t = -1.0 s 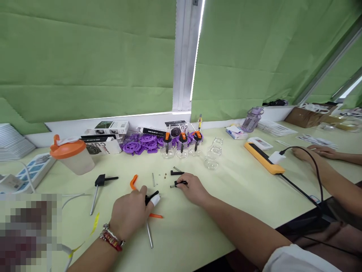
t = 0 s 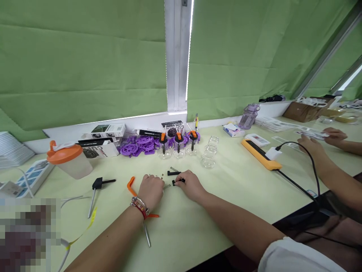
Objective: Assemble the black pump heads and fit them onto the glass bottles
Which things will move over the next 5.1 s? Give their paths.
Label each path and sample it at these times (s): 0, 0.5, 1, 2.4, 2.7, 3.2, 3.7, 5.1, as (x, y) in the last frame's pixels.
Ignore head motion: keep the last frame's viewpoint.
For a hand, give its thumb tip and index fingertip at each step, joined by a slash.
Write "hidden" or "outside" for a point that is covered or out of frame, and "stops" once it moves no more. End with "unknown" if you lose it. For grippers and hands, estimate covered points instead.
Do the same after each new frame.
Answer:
black pump tube: (178, 181) (171, 182) (177, 177) stops
left hand: (157, 188)/(160, 194) (158, 185)/(161, 190) (168, 187)/(171, 183) (175, 190)/(175, 181) (177, 188)/(176, 181) (178, 187)/(176, 180) (178, 187)/(176, 182) (175, 191)/(177, 186)
right hand: (177, 183)/(176, 183) (168, 187)/(166, 181) (171, 168)/(166, 163) (169, 167)/(167, 166) (168, 167)/(164, 168) (171, 168)/(167, 170) (174, 167)/(169, 170) (176, 167)/(174, 168)

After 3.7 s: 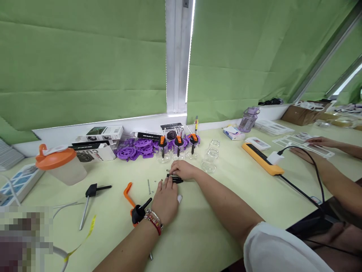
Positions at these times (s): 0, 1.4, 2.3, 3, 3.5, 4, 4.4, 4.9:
black pump head with metal spout: (138, 214) (138, 214) (136, 215) (146, 213) (149, 217) (147, 241) (121, 203) (131, 187)
orange pump lever: hidden hidden (145, 231) (141, 237) (136, 244) (135, 238) (113, 226) (116, 214)
thin metal piston rod: hidden hidden hidden (154, 211) (155, 216) (155, 213) (153, 204) (150, 195)
left hand: (178, 194)/(176, 188) (175, 199)/(177, 193) (141, 220)/(138, 211) (148, 221)/(150, 202) (145, 225)/(153, 197) (141, 249)/(155, 206) (124, 211)/(132, 194) (124, 203)/(127, 189)
right hand: (173, 172)/(169, 175) (176, 172)/(174, 172) (164, 200)/(157, 197) (156, 210)/(158, 215) (155, 220)/(161, 221) (149, 197)/(155, 201) (146, 194)/(145, 197) (139, 184)/(143, 191)

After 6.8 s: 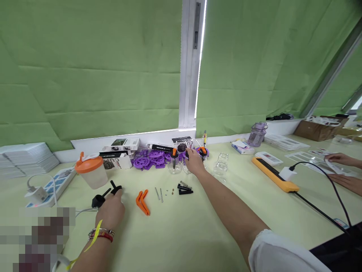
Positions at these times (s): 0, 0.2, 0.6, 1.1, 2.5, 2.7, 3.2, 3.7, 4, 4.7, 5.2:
clear glass bottle: (187, 167) (187, 167) (189, 171) (158, 250) (149, 245) (148, 245) (148, 244) (145, 237) (143, 237) (169, 214) (169, 215)
black pump head with orange lever: (188, 153) (188, 153) (192, 157) (153, 214) (150, 207) (149, 207) (149, 207) (138, 201) (135, 202) (145, 214) (144, 213)
black pump tube: hidden hidden hidden (154, 248) (149, 252) (148, 251) (147, 252) (143, 237) (142, 234) (167, 216) (166, 215)
small brass nozzle tip: hidden hidden hidden (176, 185) (176, 196) (175, 197) (175, 198) (174, 196) (174, 195) stops
left hand: (116, 203)/(121, 192) (119, 202)/(123, 202) (128, 196)/(126, 190) (165, 232)/(166, 197) (154, 205)/(160, 202) (153, 204)/(159, 201) (154, 204)/(160, 201) (137, 196)/(146, 192) (135, 196)/(143, 191) (148, 198)/(151, 199) (145, 195)/(147, 206)
right hand: (187, 159)/(186, 149) (187, 159)/(186, 150) (189, 164)/(188, 150) (176, 199)/(171, 200) (175, 192)/(176, 199) (175, 192)/(176, 199) (174, 192)/(177, 199) (181, 203)/(176, 206) (180, 199)/(175, 201) (172, 205)/(171, 206) (176, 206)/(171, 192)

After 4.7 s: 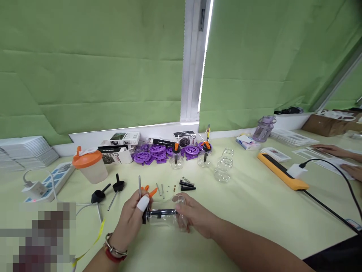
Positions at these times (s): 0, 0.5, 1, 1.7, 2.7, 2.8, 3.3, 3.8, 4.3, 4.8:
clear glass bottle: (171, 214) (170, 215) (168, 217) (189, 207) (219, 194) (238, 187) (243, 178) (237, 173) stops
black pump head with orange lever: (145, 214) (144, 212) (142, 213) (157, 196) (138, 202) (140, 202) (150, 204) (148, 202) (153, 207) (160, 204)
black pump tube: (168, 212) (168, 213) (164, 216) (184, 202) (166, 196) (167, 197) (173, 200) (170, 199) (174, 203) (179, 203)
left hand: (149, 196)/(151, 197) (145, 193)/(148, 204) (143, 192)/(146, 205) (156, 213)/(147, 181) (149, 200)/(145, 193) (151, 200)/(147, 194) (159, 201)/(156, 197) (157, 197)/(155, 200) (159, 199)/(163, 197) (166, 206)/(164, 203)
right hand: (175, 204)/(173, 203) (178, 205)/(173, 189) (173, 218)/(170, 198) (192, 220)/(193, 203) (219, 205)/(229, 197) (233, 197)/(250, 185) (236, 185)/(249, 178) (227, 178)/(247, 167) (176, 207)/(171, 205) (178, 206)/(177, 199)

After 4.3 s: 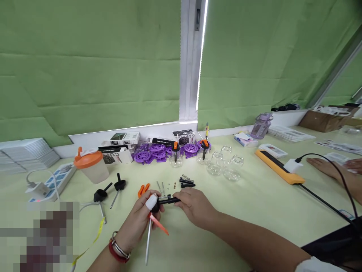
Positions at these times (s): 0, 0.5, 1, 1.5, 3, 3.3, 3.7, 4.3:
black pump head with orange lever: (154, 203) (161, 200) stops
left hand: (159, 195)/(163, 194) (166, 203)/(165, 200) (164, 202)/(163, 202) stops
right hand: (176, 203)/(171, 201) (178, 203)/(177, 196) (172, 201)/(171, 195) stops

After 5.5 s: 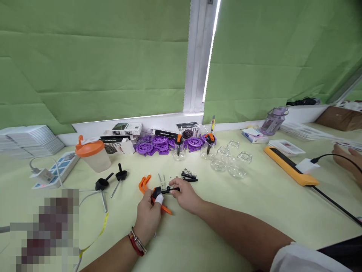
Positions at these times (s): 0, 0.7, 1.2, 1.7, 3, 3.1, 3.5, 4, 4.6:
black pump head with orange lever: (157, 193) (158, 193) (158, 192) (158, 193) (151, 202) (151, 202) hidden hidden hidden
black pump tube: (174, 189) (174, 189) (174, 189) (175, 188) (194, 191) (194, 191) (189, 188) stops
small metal spring: hidden hidden hidden hidden (185, 192) (184, 191) (180, 188) (181, 173) (182, 160)
left hand: (162, 195)/(160, 197) (163, 194)/(161, 196) (163, 194)/(161, 196) (162, 195)/(159, 197) (181, 194)/(183, 196) (180, 192)/(182, 197) (171, 188)/(175, 196) (175, 184)/(178, 189) (167, 188)/(171, 188)
right hand: (171, 192)/(169, 187) (171, 192)/(170, 187) (171, 192)/(171, 188) (172, 192)/(172, 187) (191, 192)/(190, 191) (192, 192)/(191, 191) (189, 189)/(188, 188) (185, 187)/(180, 181) (184, 165)/(179, 161)

